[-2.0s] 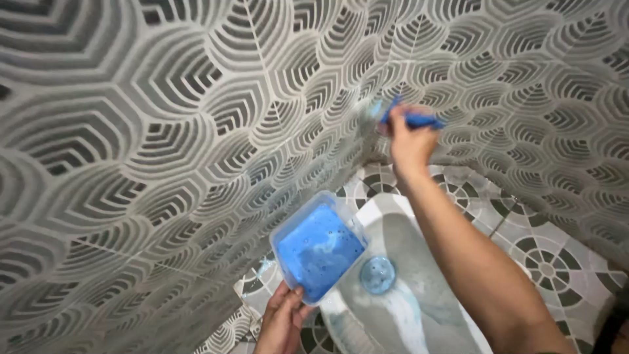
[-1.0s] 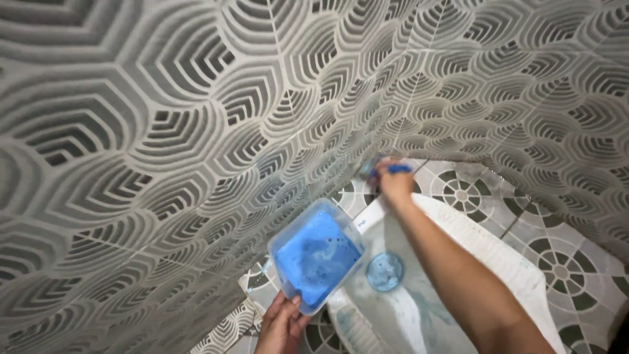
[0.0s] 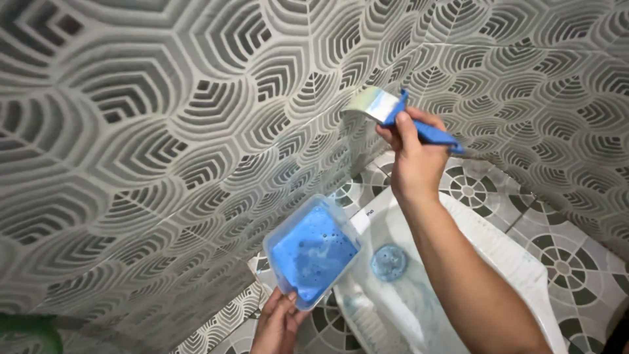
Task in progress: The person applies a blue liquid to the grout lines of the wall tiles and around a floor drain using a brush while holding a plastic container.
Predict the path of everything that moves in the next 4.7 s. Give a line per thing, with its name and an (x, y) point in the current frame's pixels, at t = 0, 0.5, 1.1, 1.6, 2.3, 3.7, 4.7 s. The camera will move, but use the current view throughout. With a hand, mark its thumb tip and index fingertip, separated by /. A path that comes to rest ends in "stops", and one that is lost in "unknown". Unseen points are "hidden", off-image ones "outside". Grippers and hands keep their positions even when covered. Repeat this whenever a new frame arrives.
clear plastic container of blue liquid: (312, 252) (291, 263) (279, 276) (258, 291) (240, 321) (215, 338) (209, 341)
blue-handled paintbrush: (403, 118) (359, 159) (353, 179) (317, 219) (275, 251) (227, 252) (261, 263)
left hand: (292, 295)/(295, 277) (272, 306)/(275, 287) (259, 323)/(263, 303) (237, 343)/(244, 320) outside/(223, 353) outside outside
right hand: (404, 122)/(409, 119) (352, 153)/(357, 153) (347, 169)/(350, 173) (314, 214)/(318, 214) (272, 255)/(270, 249) (230, 257)/(219, 261) (263, 268)/(268, 259)

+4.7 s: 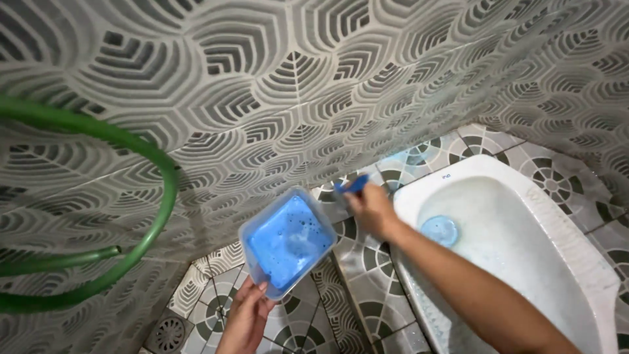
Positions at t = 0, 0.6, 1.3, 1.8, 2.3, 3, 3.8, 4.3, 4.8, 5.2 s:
clear plastic container of blue liquid: (288, 242) (286, 244) (294, 243) (302, 241) (301, 235) (304, 233) (337, 245) (321, 234) (318, 231) (325, 230)
blue-handled paintbrush: (349, 191) (357, 179) (340, 203) (382, 195) (372, 266) (380, 279) (374, 242) (418, 253) (374, 257) (419, 318)
left hand: (262, 284)/(267, 266) (262, 287)/(266, 269) (267, 286)/(273, 265) (276, 282)/(282, 263) (275, 278)/(281, 260) (281, 277)/(285, 256) (320, 288)/(315, 257) (303, 276)/(300, 252) (301, 274)/(296, 250) (303, 272)/(304, 249)
right hand: (350, 195)/(355, 189) (351, 185)/(355, 190) (349, 204)/(350, 201) (385, 200)/(381, 197) (381, 281)/(382, 271) (383, 285)/(385, 278) (368, 251)/(373, 241) (414, 259)/(419, 254) (374, 271)/(376, 265) (421, 333)/(424, 325)

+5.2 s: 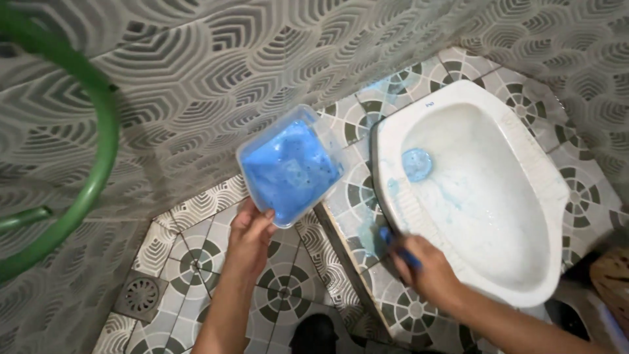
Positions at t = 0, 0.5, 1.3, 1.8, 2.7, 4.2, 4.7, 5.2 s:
clear plastic container of blue liquid: (291, 166) (317, 164) (348, 159) (353, 158) (372, 160) (445, 191) (445, 190) (446, 196)
blue-handled paintbrush: (391, 244) (404, 256) (430, 296) (444, 311) (434, 336) (508, 326) (459, 318) (446, 308)
left hand: (271, 212)/(270, 188) (293, 209)/(293, 186) (323, 201)/(323, 180) (325, 201)/(326, 177) (348, 201)/(344, 177) (407, 223)/(409, 202) (409, 225)/(407, 205) (408, 231)/(408, 207)
right hand: (393, 257)/(396, 250) (417, 267)/(415, 259) (421, 301)/(431, 293) (436, 319)/(442, 312) (428, 336)/(436, 334) (494, 325)/(502, 324) (454, 324)/(458, 320) (446, 314)/(447, 309)

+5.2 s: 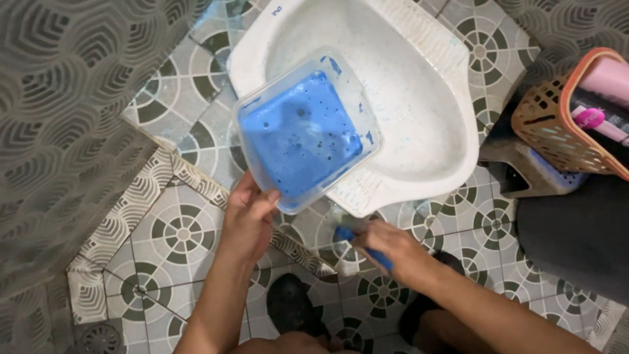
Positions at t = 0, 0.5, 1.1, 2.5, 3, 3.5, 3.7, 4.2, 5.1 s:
clear plastic container of blue liquid: (307, 132) (304, 132) (307, 136) (348, 138) (376, 138) (386, 136) (395, 133) (438, 138) (462, 97)
blue-handled paintbrush: (359, 244) (359, 239) (399, 246) (441, 227) (460, 211) (465, 209) (436, 226) (521, 160) (551, 73)
left hand: (276, 195)/(275, 162) (274, 197)/(274, 162) (277, 197)/(276, 164) (307, 191)/(312, 163) (333, 179)/(337, 150) (344, 176)/(349, 147) (353, 170)/(359, 143) (392, 170)/(390, 140) (433, 131)/(424, 109)
right hand: (361, 249)/(358, 245) (359, 250)/(359, 245) (397, 251)/(398, 245) (429, 230)/(433, 227) (450, 212)/(456, 209) (457, 209)/(467, 209) (427, 231)/(436, 229) (511, 160)/(518, 157) (543, 76)/(554, 73)

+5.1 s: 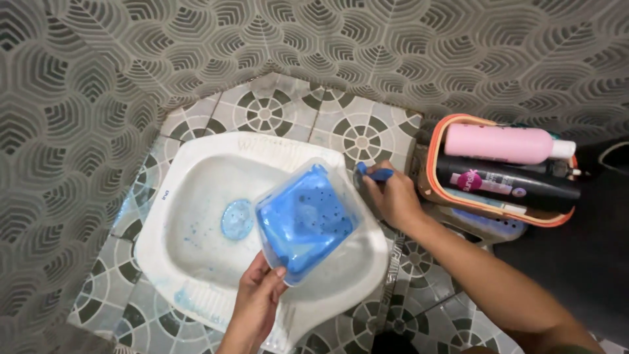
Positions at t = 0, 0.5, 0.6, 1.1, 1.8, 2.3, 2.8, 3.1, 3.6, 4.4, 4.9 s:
clear plastic container of blue liquid: (308, 221) (315, 210) (317, 207) (297, 200) (292, 197) (294, 197) (298, 195) (300, 191) (297, 183) (302, 181) (293, 186)
blue-handled paintbrush: (371, 174) (338, 181) (335, 181) (390, 173) (353, 171) (360, 137) (369, 153) (380, 200) (363, 156) (380, 152) (347, 126)
left hand: (283, 270)/(281, 242) (296, 256)/(287, 225) (298, 256)/(288, 222) (279, 247)/(272, 219) (273, 243)/(267, 219) (275, 243)/(272, 219) (277, 241)/(277, 218) (279, 236)/(278, 213) (274, 228)/(274, 206) (277, 227)/(278, 204) (271, 232)/(270, 209)
right hand: (366, 179)/(373, 173) (339, 185)/(346, 172) (334, 186)/(340, 175) (381, 181)/(383, 172) (358, 181)/(357, 172) (361, 146)/(363, 143) (379, 167)/(374, 152) (382, 216)/(381, 202) (369, 172)/(365, 164) (387, 162)/(392, 139) (350, 135)/(349, 127)

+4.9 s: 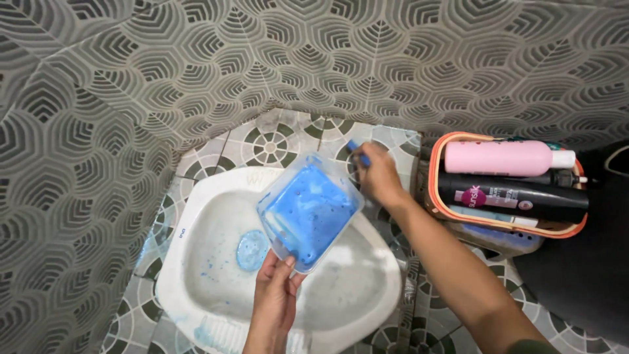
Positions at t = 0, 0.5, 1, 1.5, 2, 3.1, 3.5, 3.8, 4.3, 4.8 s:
clear plastic container of blue liquid: (310, 212) (294, 210) (293, 212) (269, 212) (258, 204) (261, 170) (274, 167) (244, 178) (182, 203) (173, 207)
blue-handled paintbrush: (357, 152) (368, 167) (364, 174) (314, 154) (328, 133) (342, 63) (288, 144) (282, 124) (268, 149) (265, 116)
left hand: (292, 258)/(290, 236) (277, 258)/(275, 235) (274, 259)/(273, 238) (254, 261)/(255, 238) (243, 252)/(244, 232) (253, 213)/(254, 198) (266, 204)/(257, 191) (231, 221)/(225, 207) (175, 252)/(174, 230) (162, 260)/(161, 235)
right hand: (360, 161)/(359, 154) (367, 173)/(369, 167) (365, 182)/(368, 177) (320, 151)/(320, 147) (329, 138)/(331, 132) (334, 72)/(339, 61) (288, 154)/(287, 142) (279, 123)/(281, 114) (269, 156)/(267, 151) (268, 121)/(264, 114)

